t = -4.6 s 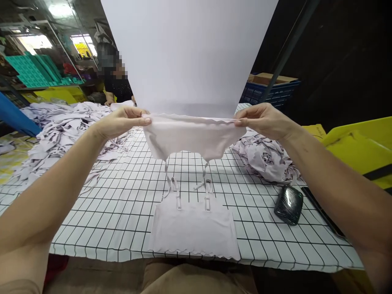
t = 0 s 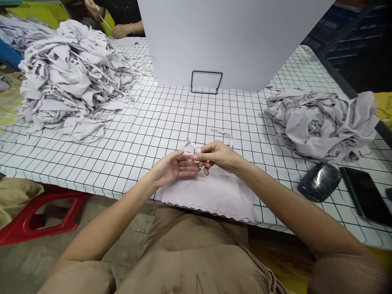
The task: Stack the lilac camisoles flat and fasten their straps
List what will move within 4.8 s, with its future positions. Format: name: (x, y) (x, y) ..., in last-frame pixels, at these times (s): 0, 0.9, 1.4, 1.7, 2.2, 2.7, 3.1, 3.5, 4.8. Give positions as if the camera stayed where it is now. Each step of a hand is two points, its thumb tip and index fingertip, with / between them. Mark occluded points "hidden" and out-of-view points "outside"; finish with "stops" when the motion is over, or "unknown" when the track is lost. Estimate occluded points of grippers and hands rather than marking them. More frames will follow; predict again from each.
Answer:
left hand: (187, 149)/(197, 158) (193, 158)/(192, 160) (196, 165)/(193, 163) (196, 174)/(193, 172) (197, 173)/(196, 176) (197, 174)/(195, 176) (198, 174)/(195, 176) (196, 175)/(195, 177) (185, 167)/(184, 164)
right hand: (191, 161)/(200, 164) (189, 160)/(191, 162) (198, 155)/(200, 158) (204, 164)/(202, 166) (200, 169)/(202, 174) (199, 169)/(202, 174) (199, 168)/(203, 173) (197, 170)/(201, 175) (185, 137)/(182, 139)

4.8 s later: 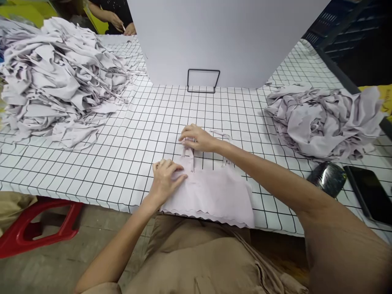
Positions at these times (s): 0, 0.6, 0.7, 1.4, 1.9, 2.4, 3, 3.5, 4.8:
lilac camisole: (207, 193) (218, 196) (218, 196) (220, 197) (221, 199) (221, 199) (221, 199) (215, 193) (206, 191)
left hand: (184, 174)/(183, 171) (189, 186)/(195, 169) (205, 177)/(209, 165) (227, 128)/(228, 130) (240, 151)/(239, 162) (238, 159)/(243, 163) (251, 182)/(249, 182) (256, 194)/(243, 195) (226, 181)/(223, 184)
right hand: (183, 142)/(180, 143) (254, 166)/(245, 162) (242, 138)/(242, 141) (234, 142)/(228, 148) (253, 175)/(243, 179) (243, 179)/(247, 183) (254, 170)/(247, 173) (247, 192)/(237, 189) (228, 178)/(229, 183)

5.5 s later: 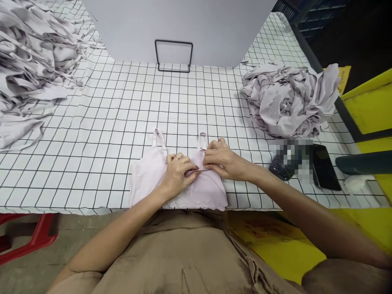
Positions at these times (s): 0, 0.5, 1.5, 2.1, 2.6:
left hand: (199, 170)/(198, 172) (198, 171)/(198, 175) (199, 173)/(199, 176) (201, 175)/(198, 170) (199, 170)/(198, 162)
right hand: (205, 165)/(206, 170) (202, 167)/(205, 173) (199, 168)/(202, 174) (197, 151)/(205, 152) (196, 129)/(199, 134)

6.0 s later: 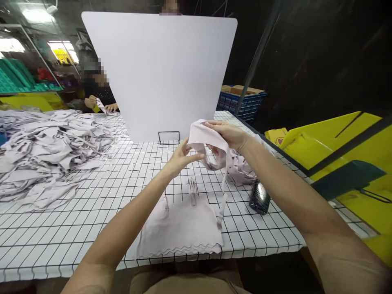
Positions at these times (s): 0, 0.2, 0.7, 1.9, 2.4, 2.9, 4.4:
lilac camisole: (208, 143) (192, 166) (183, 184) (179, 157) (181, 176) (185, 168) (172, 138)
left hand: (202, 154)/(200, 142) (181, 157)/(179, 158) (169, 173)/(168, 171) (153, 162)/(151, 160) (167, 170)/(166, 165) (166, 168)/(168, 169) (132, 134)/(126, 141)
right hand: (202, 124)/(196, 129) (194, 141)/(194, 143) (185, 171)/(185, 170) (205, 151)/(206, 151) (189, 164)/(185, 162) (187, 148)/(189, 151) (209, 109)/(214, 111)

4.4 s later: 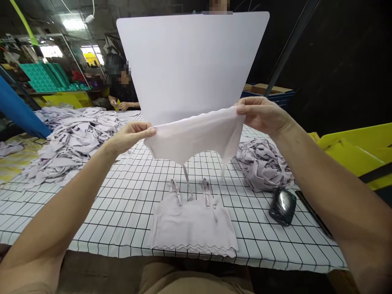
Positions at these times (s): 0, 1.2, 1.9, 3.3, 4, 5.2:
lilac camisole: (195, 137) (195, 209) (195, 222) (189, 219) (191, 223) (192, 221)
left hand: (157, 132)/(151, 138) (157, 215)/(161, 215) (178, 236)/(180, 213) (176, 204)/(184, 209) (179, 201)/(185, 207) (177, 207)/(178, 209)
right hand: (237, 109)/(240, 111) (232, 213)/(229, 216) (214, 259)/(211, 217) (184, 221)/(178, 224) (178, 202)/(185, 210) (178, 204)/(177, 207)

